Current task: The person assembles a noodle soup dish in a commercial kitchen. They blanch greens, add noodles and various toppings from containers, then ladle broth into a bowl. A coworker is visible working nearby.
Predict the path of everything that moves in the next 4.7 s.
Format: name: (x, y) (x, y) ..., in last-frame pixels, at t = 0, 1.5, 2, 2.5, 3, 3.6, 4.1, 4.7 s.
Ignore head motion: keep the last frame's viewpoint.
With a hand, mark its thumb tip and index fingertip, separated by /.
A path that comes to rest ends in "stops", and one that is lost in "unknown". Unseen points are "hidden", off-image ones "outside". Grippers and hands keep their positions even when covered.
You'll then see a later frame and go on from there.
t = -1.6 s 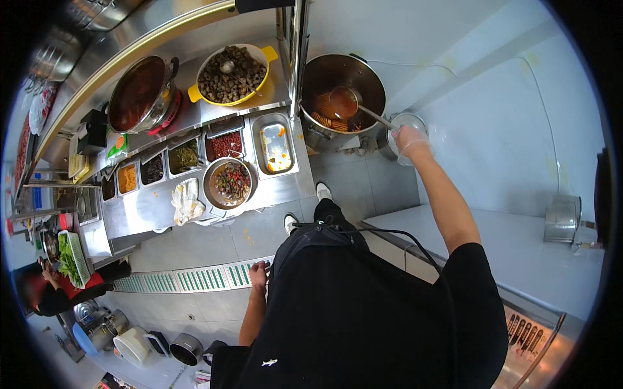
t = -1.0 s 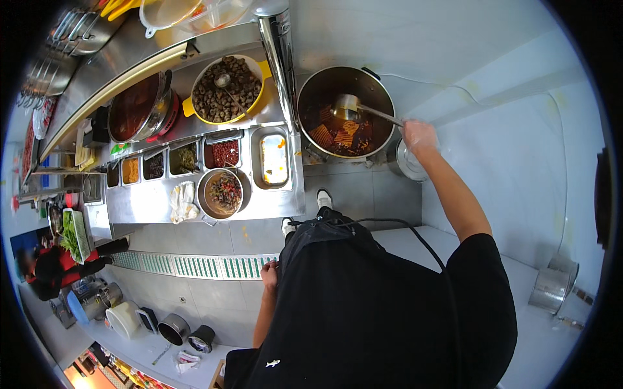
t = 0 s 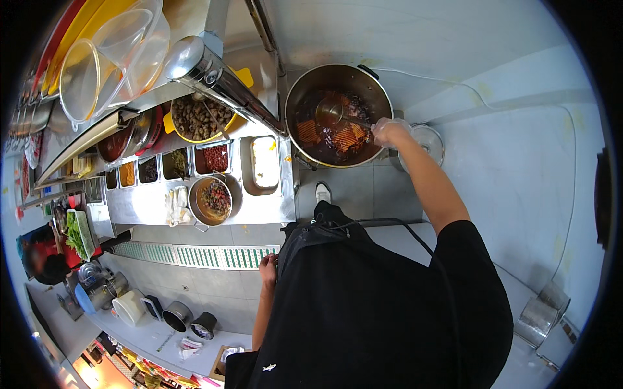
long-handled steel ladle: (331, 113) (352, 109) (349, 111) (357, 115) (349, 111) (332, 149) (312, 169) (240, 177)
left hand: (271, 252)/(273, 252) (274, 256)/(275, 256) (274, 260)/(275, 259) (271, 246)/(272, 245) (264, 251)/(266, 249) (258, 253)/(260, 251) (249, 259)/(251, 258) (256, 266)/(259, 264)
right hand: (379, 140)/(382, 134) (385, 124)/(386, 124) (383, 129)/(384, 124) (403, 138)/(421, 143) (402, 160)/(409, 173) (379, 229)/(381, 242) (358, 248)/(359, 259) (311, 238)/(323, 239)

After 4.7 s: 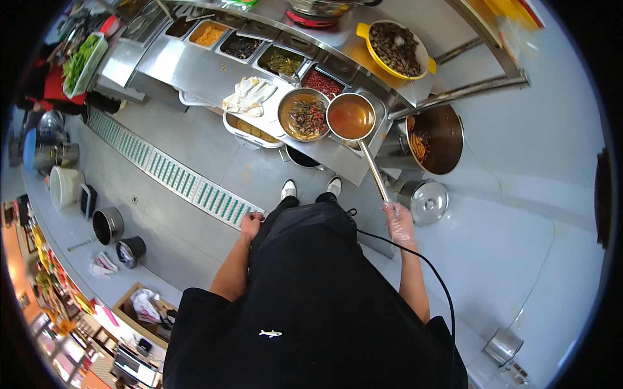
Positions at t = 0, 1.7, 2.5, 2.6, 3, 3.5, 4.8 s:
long-handled steel ladle: (351, 118) (350, 86) (341, 93) (339, 93) (336, 89) (386, 94) (426, 140)
left hand: (260, 214)/(261, 215) (259, 220)/(261, 221) (259, 221)/(261, 223) (259, 221)/(260, 222) (258, 220)/(260, 222) (269, 241)/(271, 241) (288, 198)/(287, 197)
right hand: (385, 203)/(385, 213) (392, 181)/(396, 182) (382, 182)/(388, 183) (382, 182)/(388, 183) (381, 183)/(389, 183) (392, 198)/(391, 203) (447, 188)/(444, 200)

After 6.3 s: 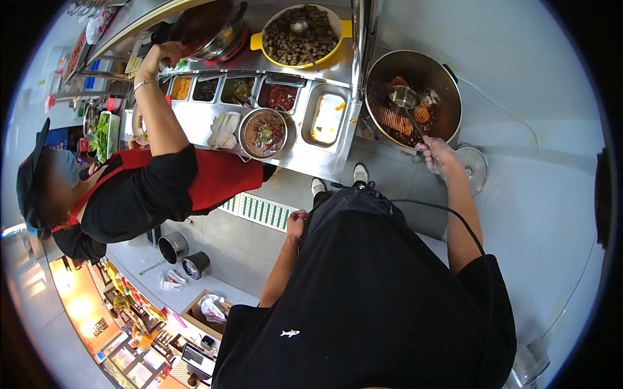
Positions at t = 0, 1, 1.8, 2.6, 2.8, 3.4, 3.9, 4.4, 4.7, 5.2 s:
left hand: (303, 212)/(304, 211) (290, 217)/(291, 216) (272, 215)/(276, 214) (283, 218)/(283, 213) (280, 207)/(283, 205) (254, 159)/(255, 159) (257, 157)/(256, 156) (253, 157)/(254, 153) (254, 156)/(254, 152) (252, 151)/(248, 146)
right hand: (424, 134)/(424, 147) (437, 148)/(439, 159) (338, 163)/(339, 161) (347, 163)/(344, 159) (340, 158)/(338, 156) (310, 113)/(313, 107) (307, 114)/(310, 114) (308, 118)/(309, 121) (311, 125)/(310, 124) (309, 136)/(308, 133)

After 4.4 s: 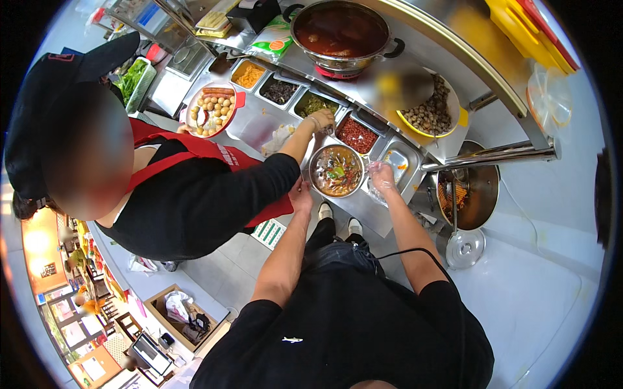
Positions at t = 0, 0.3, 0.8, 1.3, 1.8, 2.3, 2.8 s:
two-handled steel bowl of noodle soup: (336, 170) (338, 174) (335, 173) (336, 180) (342, 201) (347, 200) (343, 191)
left hand: (303, 182)/(303, 177) (302, 181)/(302, 176) (304, 176)/(299, 169) (304, 179)/(306, 176) (308, 198)/(309, 192) (313, 194)/(310, 189) (310, 187)/(308, 180)
right hand: (371, 165)/(369, 168) (370, 173)/(369, 171) (367, 183)/(365, 180) (372, 183)/(369, 184) (375, 195)/(373, 195) stops

